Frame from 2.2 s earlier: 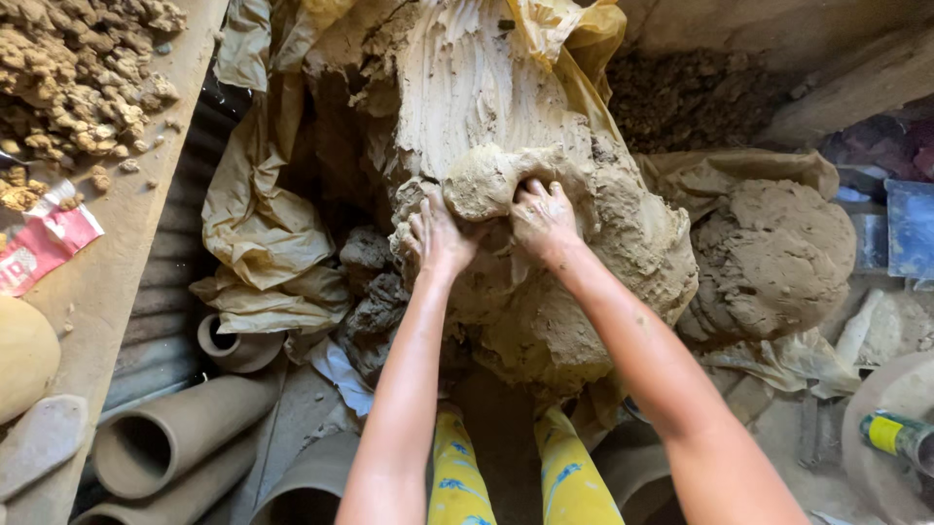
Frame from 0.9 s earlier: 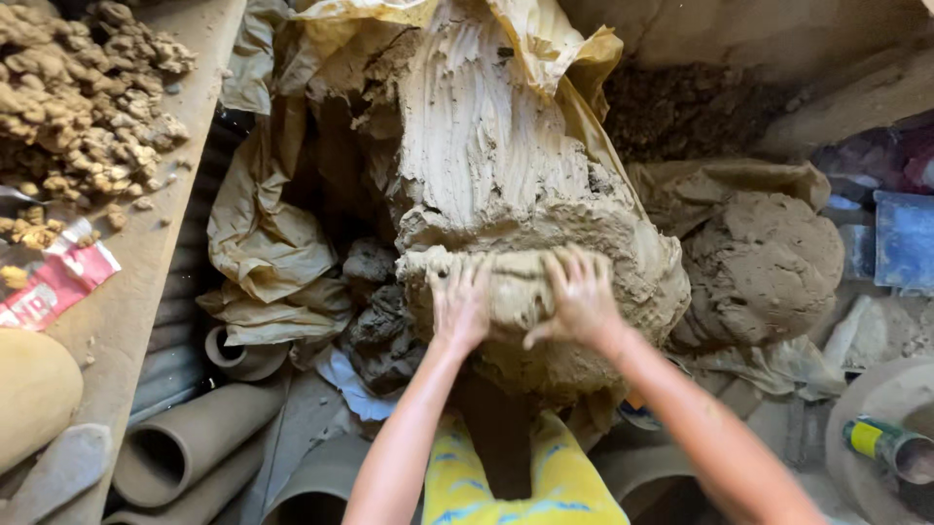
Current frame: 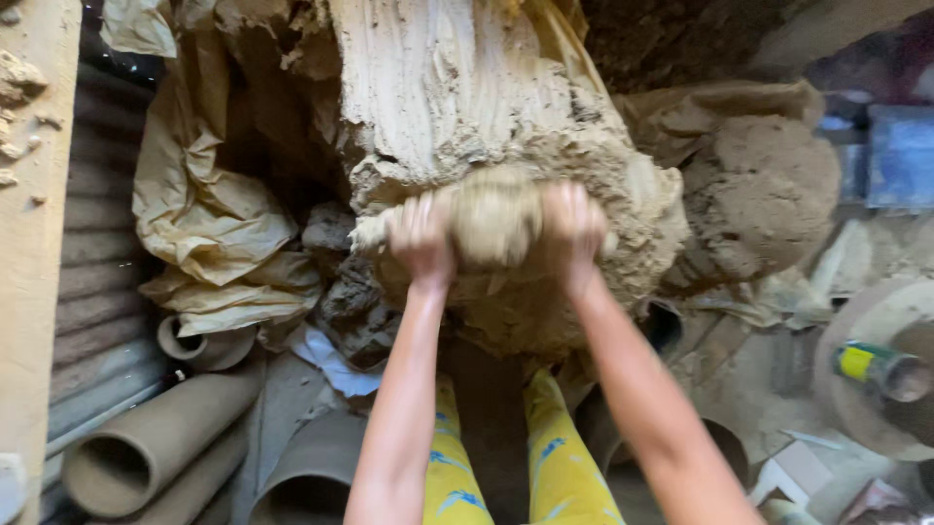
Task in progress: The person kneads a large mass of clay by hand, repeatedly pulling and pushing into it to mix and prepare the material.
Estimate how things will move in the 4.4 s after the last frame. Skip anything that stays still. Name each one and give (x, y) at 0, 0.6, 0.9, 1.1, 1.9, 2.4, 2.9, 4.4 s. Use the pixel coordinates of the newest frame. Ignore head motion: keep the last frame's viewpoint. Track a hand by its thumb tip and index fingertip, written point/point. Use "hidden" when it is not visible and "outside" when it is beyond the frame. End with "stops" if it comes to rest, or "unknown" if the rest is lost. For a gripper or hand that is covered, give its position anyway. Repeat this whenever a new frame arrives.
kneaded lump of wet clay: (496, 222) (534, 237) (472, 219) (492, 226) (490, 195) (512, 247) (501, 273) (487, 294)
left hand: (444, 208)/(445, 205) (464, 328)/(408, 266) (458, 245)/(384, 176) (537, 182)/(437, 110) (445, 196)/(444, 172) (469, 277)/(464, 228) (478, 288)/(487, 248) (478, 295)/(489, 270)
right hand: (533, 226)/(542, 218) (465, 232)/(445, 210) (493, 227)/(481, 216) (512, 98)/(527, 105) (511, 173)/(493, 157) (542, 274)/(552, 233) (511, 344)/(545, 252) (495, 327)/(548, 280)

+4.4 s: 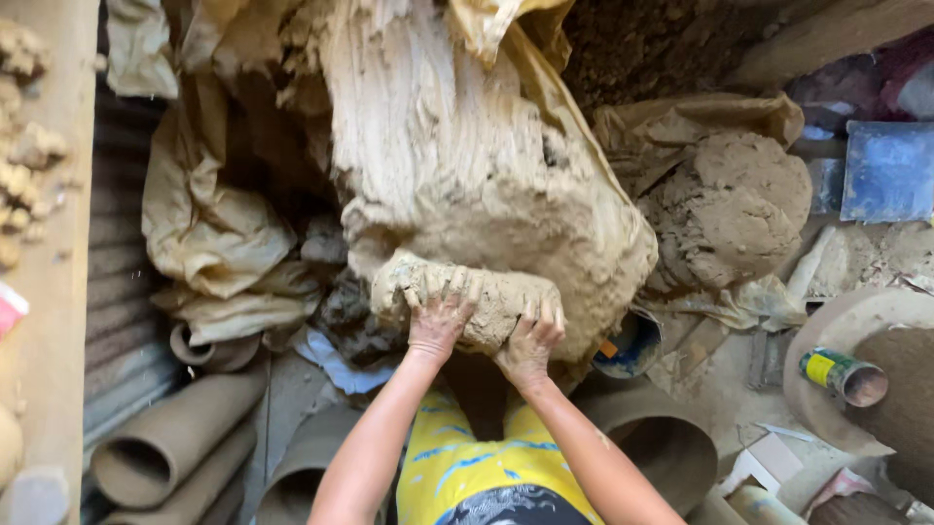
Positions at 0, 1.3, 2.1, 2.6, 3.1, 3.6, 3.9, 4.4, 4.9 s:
kneaded lump of wet clay: (474, 302) (453, 204) (479, 267) (457, 198) (476, 194) (464, 196) (465, 198) (464, 201) (462, 205)
left hand: (465, 302)/(476, 277) (379, 258)/(340, 189) (458, 295)/(452, 231) (413, 211)/(419, 188) (428, 189)/(434, 185) (425, 197)/(435, 187) (416, 200)/(431, 191) stops
right hand: (482, 335)/(535, 290) (458, 283)/(438, 251) (486, 339)/(529, 237) (490, 186)/(497, 176) (472, 292)/(507, 243) (448, 278)/(444, 264) (456, 290)/(456, 280) (513, 263)/(512, 252) (461, 264)/(462, 257)

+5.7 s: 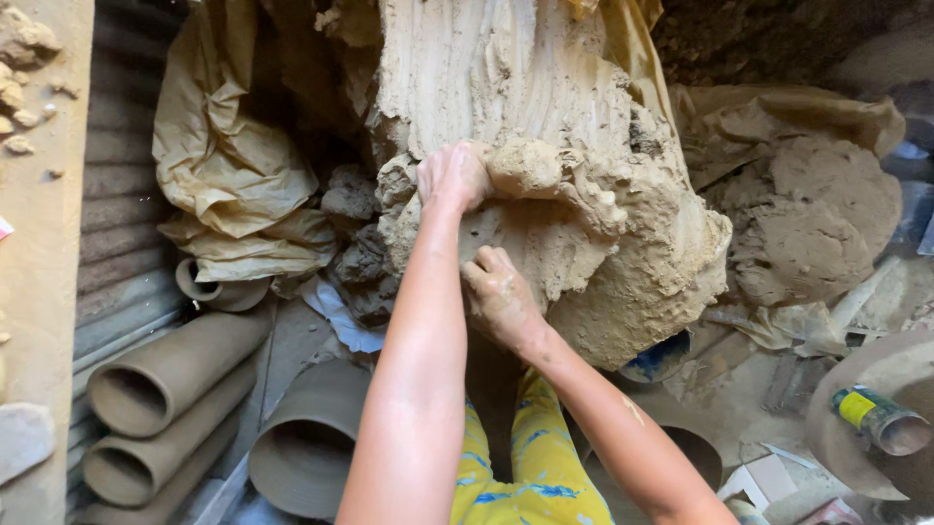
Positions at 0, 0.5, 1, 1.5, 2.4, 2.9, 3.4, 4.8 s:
kneaded lump of wet clay: (521, 182) (540, 160) (569, 195) (515, 307) (524, 342) (548, 265) (528, 231) (550, 289)
left hand: (470, 172)/(484, 162) (482, 153)/(488, 154) (539, 252)/(526, 173) (523, 329)/(536, 265) (515, 314)/(520, 312) (484, 343)/(440, 246) (528, 303)/(475, 171) (514, 333)/(498, 224)
right hand: (477, 277)/(466, 268) (601, 75)/outside (725, 127)/(701, 122) (538, 361)/(597, 298) (593, 367)/(595, 362) (541, 266)/(528, 248) (558, 219)/(581, 160) (529, 361)/(563, 307)

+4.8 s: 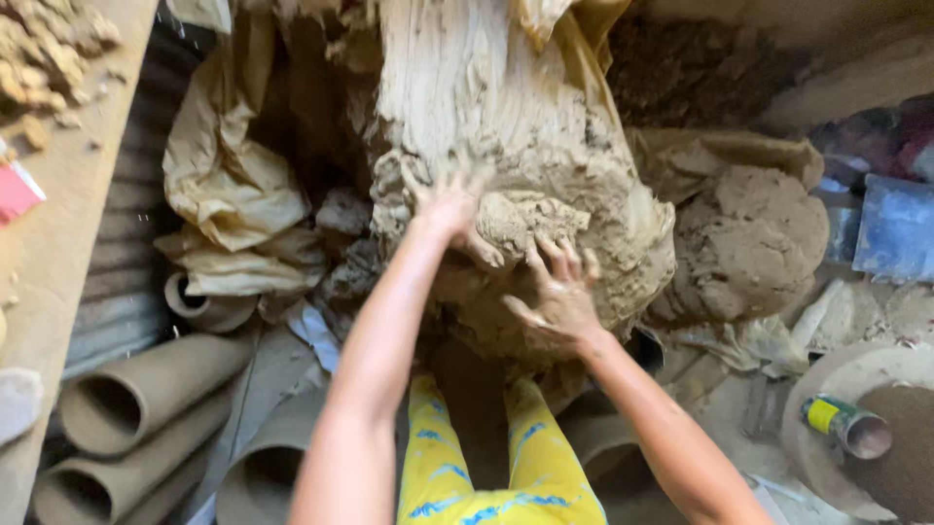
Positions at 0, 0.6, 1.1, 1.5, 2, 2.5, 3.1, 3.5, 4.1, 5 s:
kneaded lump of wet clay: (522, 223) (495, 219) (522, 164) (489, 236) (487, 231) (512, 171) (543, 171) (500, 159) (475, 221) (492, 181)
left hand: (491, 264)/(476, 166) (461, 210)/(473, 190) (469, 163)/(479, 136) (471, 233)/(484, 192) (463, 236)/(482, 209) (482, 143)/(487, 142) (417, 260)/(388, 185) (499, 166)/(449, 87) (442, 240)/(444, 180) (438, 161)/(443, 156)
right hand: (507, 299)/(534, 239) (520, 236)/(541, 194) (559, 184)/(567, 156) (485, 333)/(516, 273) (503, 263)/(543, 223) (562, 172)/(566, 174) (495, 153)/(489, 147) (537, 127)/(544, 138) (488, 285)/(519, 183) (522, 208)/(549, 169)

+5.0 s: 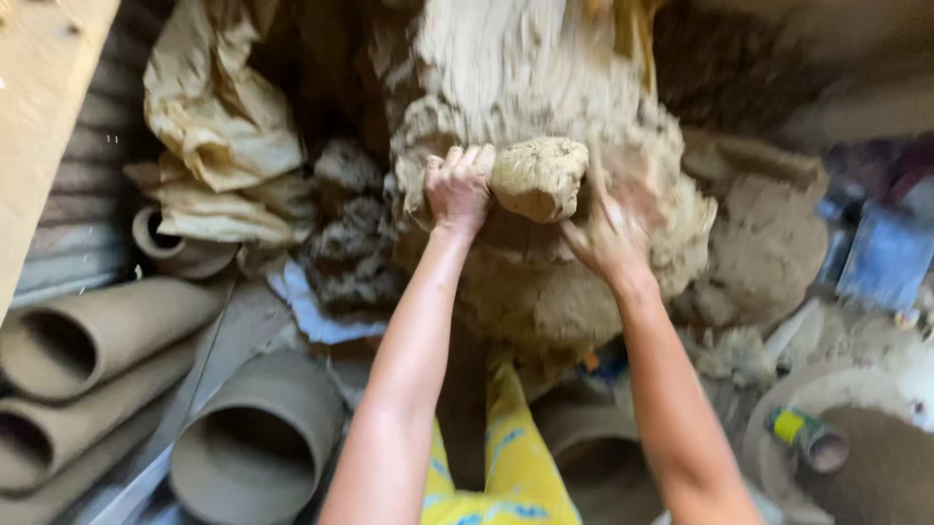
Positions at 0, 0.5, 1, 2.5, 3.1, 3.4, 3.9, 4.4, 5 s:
kneaded lump of wet clay: (534, 181) (519, 134) (533, 123) (516, 132) (524, 134) (526, 142) (536, 140) (547, 134) (509, 246)
left hand: (479, 152)/(485, 147) (477, 132)/(471, 141) (470, 126)/(475, 137) (452, 131)/(457, 146) (466, 136)/(470, 150) (472, 145)/(476, 154) (479, 142)/(485, 147) (490, 134)/(493, 138) (514, 302)/(500, 193)
right hand: (561, 214)/(594, 176) (541, 249)/(539, 213) (522, 276)/(521, 266) (556, 191)/(553, 184) (525, 182)/(528, 166) (520, 191)/(534, 178) outside outside (514, 315)/(555, 211)

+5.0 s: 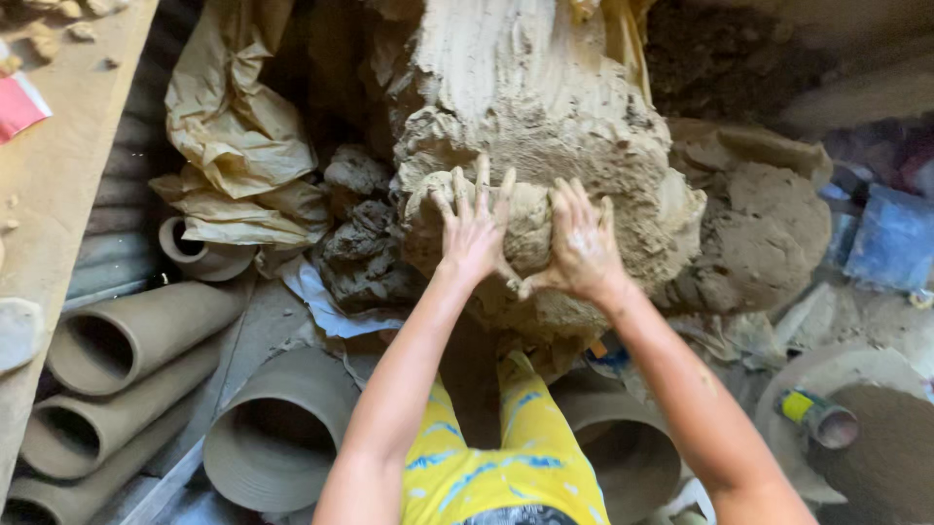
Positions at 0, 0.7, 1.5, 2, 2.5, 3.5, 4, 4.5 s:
kneaded lump of wet clay: (511, 226) (545, 120) (512, 244) (547, 136) (507, 244) (488, 291) (512, 130) (507, 216)
left hand: (516, 281)/(502, 174) (494, 107)/(501, 104) (501, 247)/(507, 221) (485, 140)/(500, 101) (478, 250)/(496, 212) (477, 286)/(479, 276) (498, 229)/(478, 124) (481, 233)/(482, 185)
right hand: (515, 293)/(555, 190) (554, 121)/(576, 95) (533, 258)/(557, 213) (569, 133)/(583, 112) (507, 303)/(565, 232) (563, 310)/(553, 305) (578, 174)/(547, 133) (510, 284)/(558, 189)

